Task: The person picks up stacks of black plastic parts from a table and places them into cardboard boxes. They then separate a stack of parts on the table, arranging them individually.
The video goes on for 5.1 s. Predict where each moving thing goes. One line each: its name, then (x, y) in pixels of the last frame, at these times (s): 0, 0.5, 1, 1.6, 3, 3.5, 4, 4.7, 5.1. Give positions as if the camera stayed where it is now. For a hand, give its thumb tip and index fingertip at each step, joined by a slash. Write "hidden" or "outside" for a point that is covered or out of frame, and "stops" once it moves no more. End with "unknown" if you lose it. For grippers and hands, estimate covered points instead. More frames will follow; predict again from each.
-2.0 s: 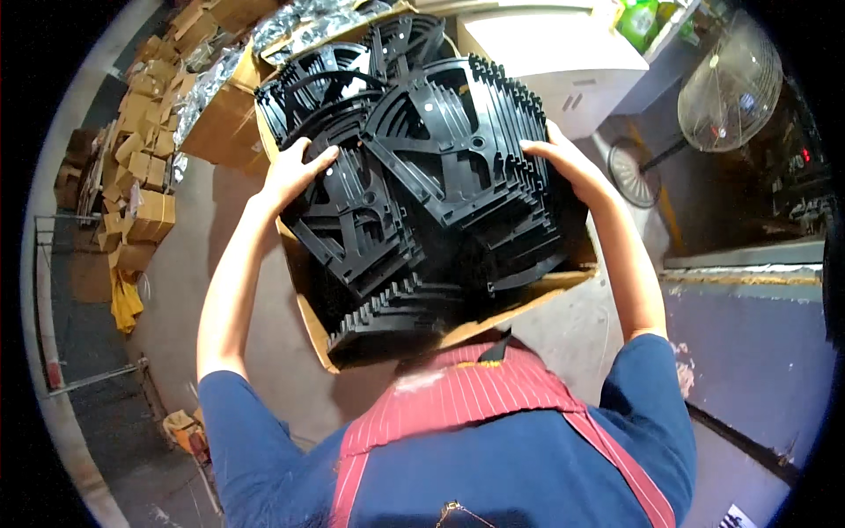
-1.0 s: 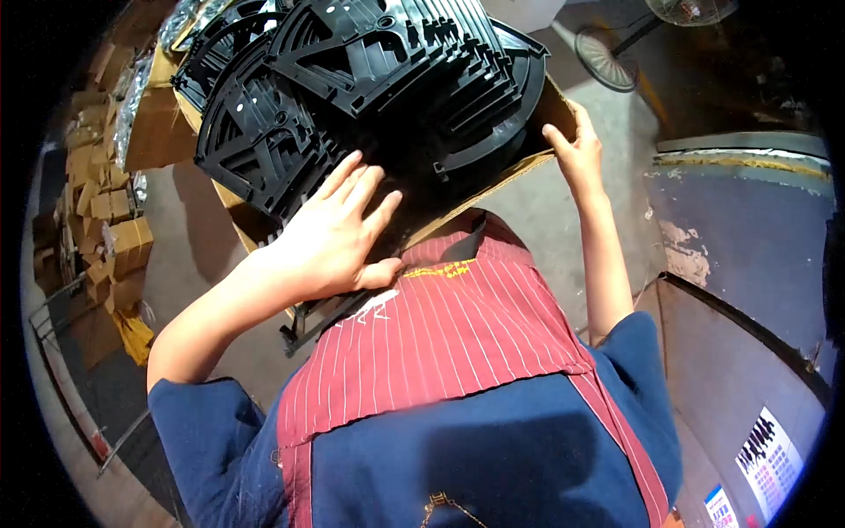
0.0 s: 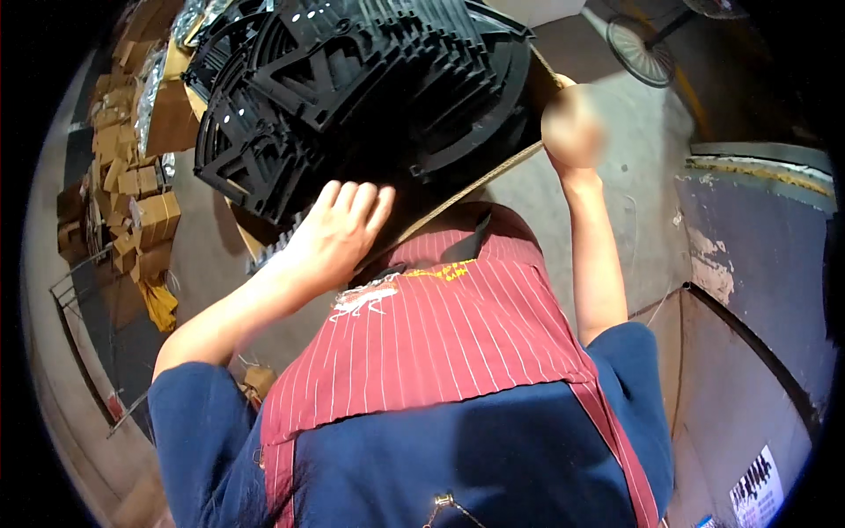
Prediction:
left hand: (353, 237)/(387, 185) (362, 236)/(390, 170) (418, 253)/(425, 231) (428, 254)/(430, 242) (212, 265)/(215, 262) (192, 253)/(192, 257) (152, 168)/(154, 166) (162, 69)/(165, 66) outside
right hand: (563, 112)/(559, 78) (572, 99)/(570, 69) (486, 169)/(469, 142) (512, 135)/(509, 132) (174, 208)/(176, 203) (144, 94)/(142, 87) (167, 84)/(169, 71) (172, 86)/(173, 89) (161, 4)/outside

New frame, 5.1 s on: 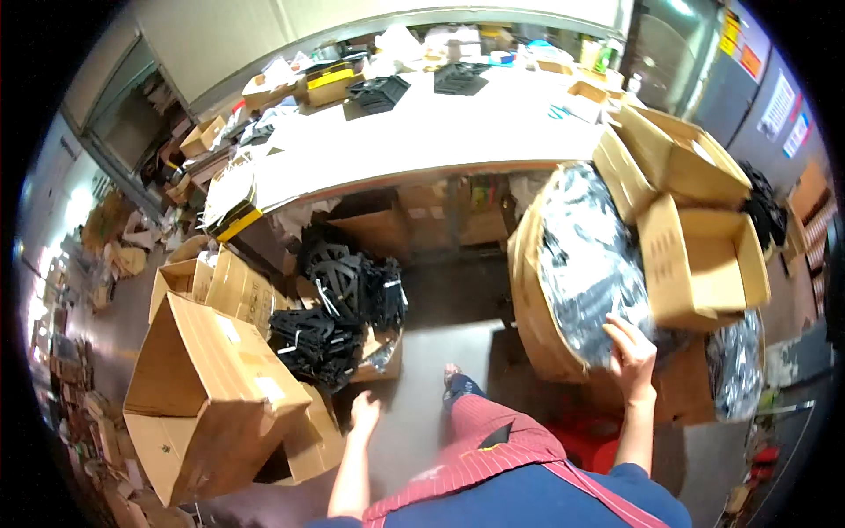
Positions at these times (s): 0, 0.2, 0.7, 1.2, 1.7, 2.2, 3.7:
stack of black fan-shaped plastic parts: (379, 92) (379, 92) (379, 92) (370, 92) (370, 100) (362, 143) (364, 168)
stack of black fan-shaped plastic parts: (458, 78) (458, 78) (458, 78) (458, 78) (460, 86) (464, 126) (462, 163)
left hand: (379, 405)/(368, 396) (397, 360)/(393, 342) (359, 180)/(365, 174) (396, 108)/(395, 95) (399, 105)/(397, 91) (398, 159)/(394, 138) (323, 184)/(349, 188)
right hand: (621, 342)/(611, 326) (572, 253)/(554, 238) (488, 143)/(470, 123) (460, 95)/(452, 84) (434, 93)/(436, 83) (435, 144)/(431, 128) (495, 159)/(478, 162)

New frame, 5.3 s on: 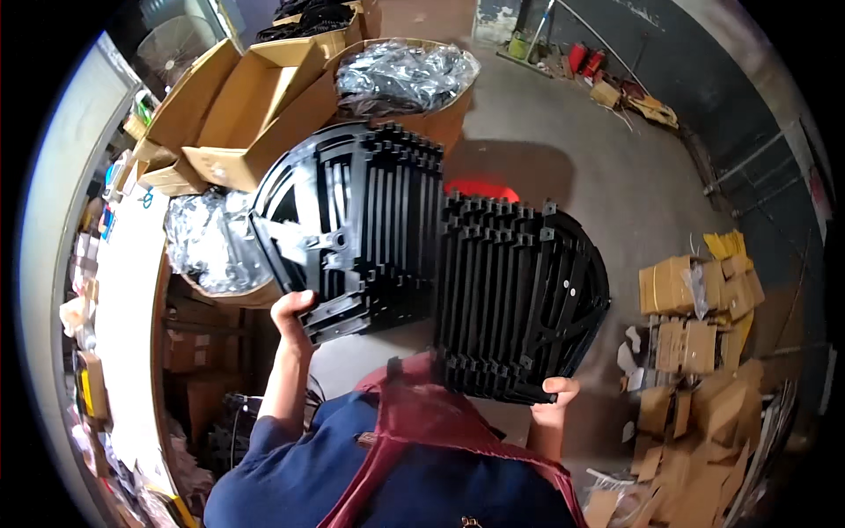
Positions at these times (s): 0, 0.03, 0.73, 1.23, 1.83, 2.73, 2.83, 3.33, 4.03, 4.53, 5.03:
stack of black fan-shaped plastic parts: (349, 227) (362, 221) (583, 128) (512, 65) (441, 36) (343, 51) (339, 54) (343, 57) (334, 56) (277, 79) (275, 102)
stack of black fan-shaped plastic parts: (520, 297) (527, 288) (652, 205) (599, 70) (502, 21) (359, 19) (359, 15) (360, 8) outside outside outside
left hand: (293, 299)/(318, 291) (312, 288)/(334, 284) (579, 127)/(582, 135) (533, 57)/(537, 65) (459, 22)/(459, 27) (377, 20)/(363, 31) (373, 21)/(358, 35) (368, 26)/(357, 37) (364, 26)/(355, 34) (303, 55)/(305, 54) (296, 66)/(296, 87)
right hand: (549, 389)/(549, 327) (562, 374)/(560, 315) (665, 213)/(660, 214) (622, 84)/(622, 87) (528, 24)/(526, 26) (386, 3)/(386, 6) (384, 2)/(379, 7) outside/(379, 3) outside outside outside

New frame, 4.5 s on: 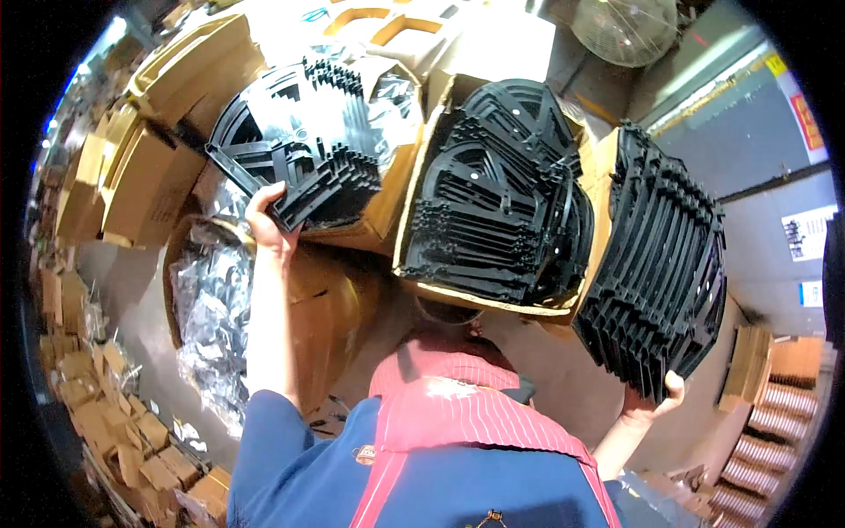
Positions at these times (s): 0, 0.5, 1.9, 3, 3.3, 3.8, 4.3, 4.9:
stack of black fan-shaped plastic parts: (654, 264) (676, 238) (664, 163) (669, 224) (672, 226) (676, 220) (671, 212) (675, 200)
stack of black fan-shaped plastic parts: (515, 119) (515, 119) (503, 139) (496, 118) (508, 116) stops
left hand: (275, 186)/(279, 190) (268, 177)/(252, 186) (538, 131)/(525, 132) (562, 188)/(559, 185) (579, 176)/(577, 172) (610, 241)/(624, 212) (575, 282)/(607, 257) (600, 241)/(596, 186)
right hand: (669, 379)/(678, 333) (702, 332)/(696, 296) (695, 228)/(684, 218) (693, 296)/(685, 283) (700, 302)/(690, 281) (701, 295)/(692, 278) (702, 296)/(695, 268) (714, 280)/(706, 254)

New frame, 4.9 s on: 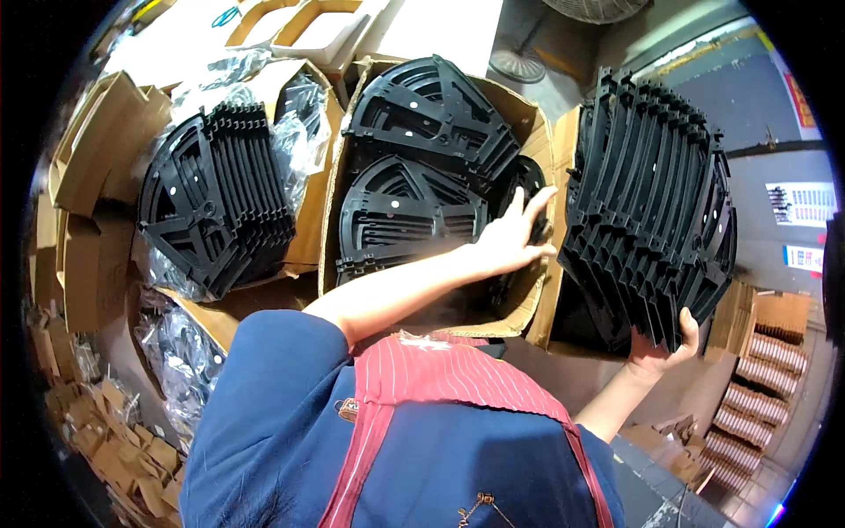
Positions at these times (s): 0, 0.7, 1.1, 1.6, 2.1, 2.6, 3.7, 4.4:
stack of black fan-shaped plastic parts: (647, 211) (616, 142) (609, 126) (479, 93) (451, 129) (453, 110) (456, 50) (507, 90)
stack of black fan-shaped plastic parts: (429, 116) (451, 130) (441, 121) (402, 142) hidden hidden (391, 134) hidden
left hand: (553, 254)/(549, 188) (435, 126)/(431, 99) (408, 124)/(383, 117) (401, 136)/(404, 124) (415, 150)/(398, 151) (388, 154)/(383, 136) (324, 40)/(354, 35) (434, 80)/(443, 68)
right hand: (685, 315)/(680, 278) (687, 243)/(669, 210) (690, 222)/(672, 189) (579, 104)/(560, 110) (527, 115)/(518, 125) (540, 104)/(529, 106) (590, 66)/(577, 69) (475, 146)/(474, 126)

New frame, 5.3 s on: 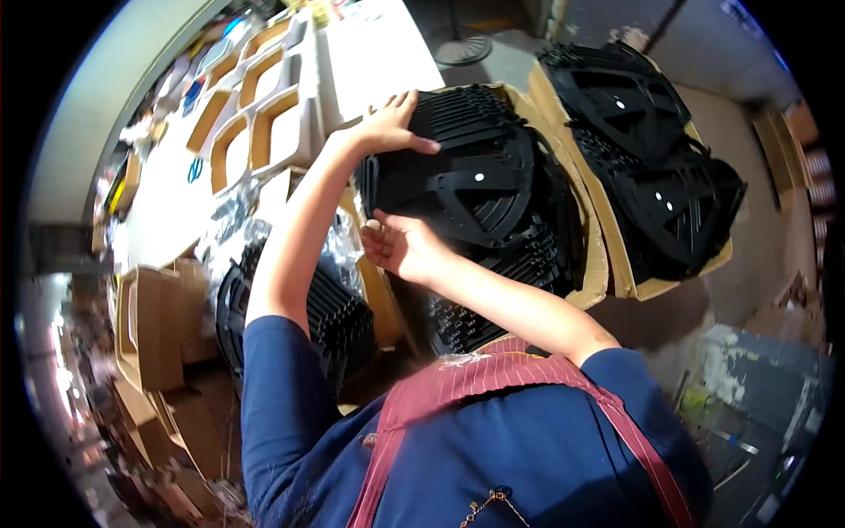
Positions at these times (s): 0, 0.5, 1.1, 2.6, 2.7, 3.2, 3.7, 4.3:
stack of black fan-shaped plastic parts: (317, 323) (285, 328) (290, 323) (751, 245) (757, 228) (742, 139) (698, 89) (635, 80)
left hand: (433, 150)/(411, 91) (216, 301)/(191, 298) (297, 386)/(305, 369) (795, 270)/(783, 240) (802, 246)/(791, 220) (767, 153)/(750, 136) (697, 125)/(696, 109) (682, 113)/(669, 80)
right hand: (385, 215)/(373, 216) (335, 280)/(332, 258) (294, 352)/(300, 298) (820, 248)/(796, 231) (816, 242)/(795, 218) (794, 132)/(762, 109) (684, 25)/(666, 16) (634, 39)/(606, 38)

